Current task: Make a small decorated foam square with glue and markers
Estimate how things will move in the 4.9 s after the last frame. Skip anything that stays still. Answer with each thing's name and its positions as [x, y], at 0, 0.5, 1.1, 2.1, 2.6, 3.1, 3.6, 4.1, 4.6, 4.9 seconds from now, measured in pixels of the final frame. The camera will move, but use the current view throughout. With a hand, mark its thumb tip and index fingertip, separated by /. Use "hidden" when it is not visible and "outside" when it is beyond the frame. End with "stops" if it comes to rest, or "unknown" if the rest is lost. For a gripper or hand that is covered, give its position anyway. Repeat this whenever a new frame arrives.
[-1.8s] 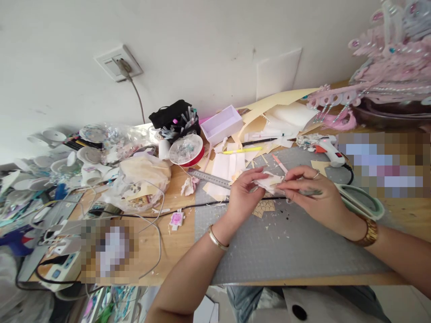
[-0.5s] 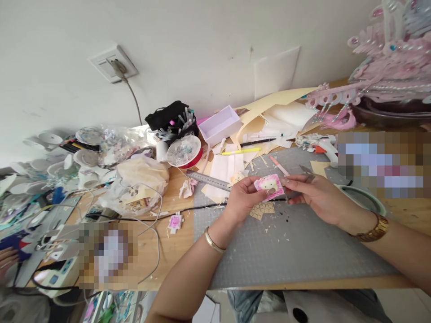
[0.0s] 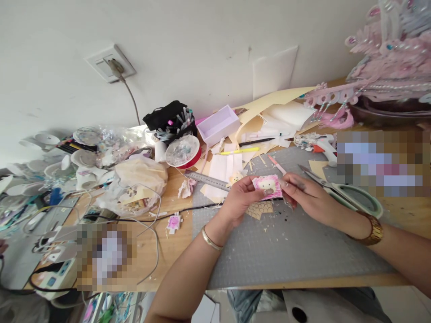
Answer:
small white foam square with pink decorated face: [267, 187] [268, 187] [253, 176] [257, 176] [255, 175] [253, 173] [258, 176] stops
white hot glue gun with orange trigger: [319, 144] [319, 144] [319, 144] [324, 145] [324, 138] [338, 130] [318, 163] [330, 159] [345, 151] [335, 158]
small beige foam strip: hidden hidden hidden [283, 179] [283, 179] [283, 179] [283, 179] [283, 179] [272, 174] [266, 171]
left hand: [274, 192]/[266, 183] [275, 197]/[271, 179] [262, 184]/[249, 169] [265, 187]/[252, 164] [264, 186]/[250, 163] [260, 184]/[247, 163] [257, 178]/[253, 165] [254, 182]/[251, 166] [277, 180]/[279, 179] [267, 176]/[270, 176]
right hand: [280, 183]/[285, 196] [287, 185]/[280, 187] [291, 172]/[289, 176] [315, 153]/[334, 154] [332, 149]/[337, 154] [330, 157]/[335, 157] [314, 179]/[335, 181] [320, 173]/[349, 176] [326, 172]/[328, 178] [323, 175]/[334, 183]

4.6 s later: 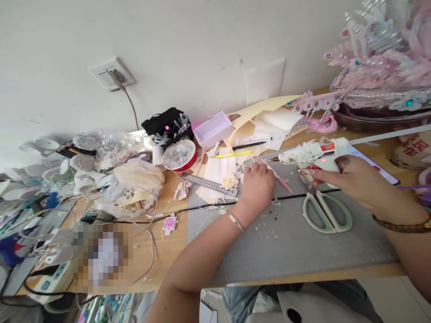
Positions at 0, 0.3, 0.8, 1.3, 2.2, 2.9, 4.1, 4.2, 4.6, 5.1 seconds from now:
white hot glue gun with orange trigger: [319, 152] [313, 158] [307, 171] [302, 174] stops
left hand: [268, 181]/[270, 180] [258, 176]/[261, 177] [249, 186]/[257, 185] [246, 186]/[257, 183] [246, 184]/[251, 182] stops
right hand: [308, 172]/[312, 177] [307, 174]/[317, 182] [300, 186]/[302, 182] [300, 187]/[302, 186] [301, 187]/[300, 183] [303, 186]/[307, 182] [304, 186]/[310, 185] stops

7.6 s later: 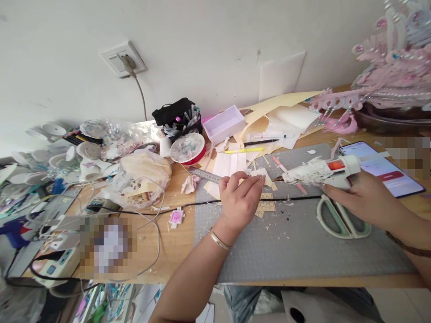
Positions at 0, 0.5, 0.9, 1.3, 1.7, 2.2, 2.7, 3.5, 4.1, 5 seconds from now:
white hot glue gun with orange trigger: [324, 170] [321, 171] [321, 171] [318, 175] [318, 175] [333, 162] [337, 149] [317, 168] [316, 167] [335, 147]
right hand: [323, 185]/[328, 189] [318, 185]/[325, 186] [321, 185]/[322, 184] [321, 188]/[322, 186] [321, 187]/[324, 187] [324, 178]/[328, 179] [319, 169]/[342, 164] [317, 182]/[322, 172] [319, 181]/[320, 169] [321, 169]/[342, 159]

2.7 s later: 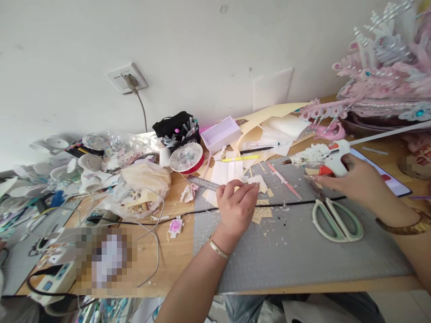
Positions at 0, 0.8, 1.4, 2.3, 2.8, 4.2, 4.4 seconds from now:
white hot glue gun with orange trigger: [325, 155] [308, 174] [308, 172] [323, 154] [292, 150] [300, 156] [300, 156]
left hand: [255, 187]/[259, 187] [255, 188]/[259, 188] [254, 188]/[259, 188] [253, 187]/[257, 187] [253, 187]/[257, 187] [276, 200]/[278, 199] [269, 201]/[266, 197]
right hand: [311, 174]/[331, 170] [309, 187]/[313, 178] [311, 186]/[312, 175] [313, 174]/[331, 164] [287, 164]/[300, 160] [278, 194]/[275, 196] [279, 190]/[278, 192]

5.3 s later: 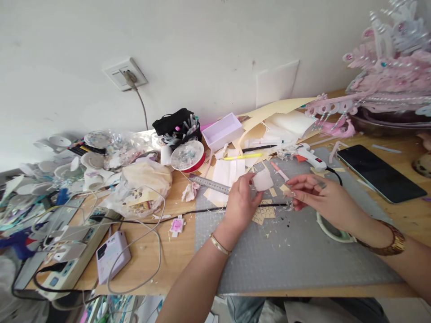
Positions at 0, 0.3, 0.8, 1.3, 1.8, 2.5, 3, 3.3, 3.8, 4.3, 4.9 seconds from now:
small white foam square with pink decorated face: [262, 180] [272, 187] [271, 189] [269, 189] [269, 189] [270, 189] [270, 189] [270, 189] [272, 190] stops
small beige foam strip: [285, 189] [282, 193] [284, 192] [282, 197] [281, 197] [282, 199] [282, 199] [281, 199] hidden hidden hidden
left hand: [259, 192]/[255, 177] [280, 200]/[260, 183] [273, 193]/[259, 186] [274, 191]/[266, 184] [274, 191]/[266, 184] [274, 192]/[267, 183] [275, 193]/[267, 184] [274, 193]/[267, 183] [276, 194]/[270, 185] [277, 195]/[271, 187] [263, 196]/[275, 197]
right hand: [288, 190]/[288, 186] [287, 193]/[293, 189] [287, 191]/[294, 185] [281, 198]/[295, 187] [280, 198]/[294, 188] [280, 200]/[294, 187] [280, 200]/[292, 188] [280, 201]/[291, 188] [279, 199]/[289, 189] [280, 199]/[289, 189] [287, 187]/[277, 190]

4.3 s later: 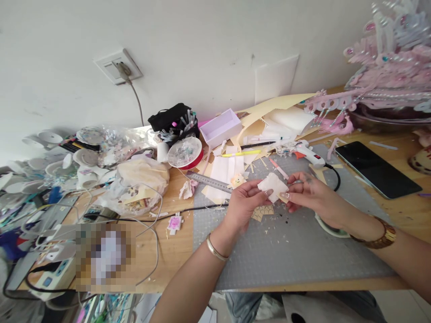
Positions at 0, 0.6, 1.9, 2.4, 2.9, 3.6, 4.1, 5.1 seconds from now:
small white foam square with pink decorated face: [273, 187] [274, 185] [280, 202] [275, 189] [272, 186] [256, 184] stops
left hand: [277, 191]/[270, 183] [262, 192]/[274, 193] [284, 202]/[276, 200] [275, 195]/[268, 188] [273, 196]/[274, 185] [264, 197]/[254, 175] [258, 196]/[253, 175] [259, 197]/[256, 177]
right hand: [279, 196]/[288, 186] [286, 183]/[276, 186] [287, 186]/[282, 194] [282, 195]/[276, 187] [283, 194]/[273, 192] [274, 188]/[272, 181] [273, 189]/[271, 182] [273, 190]/[275, 189]

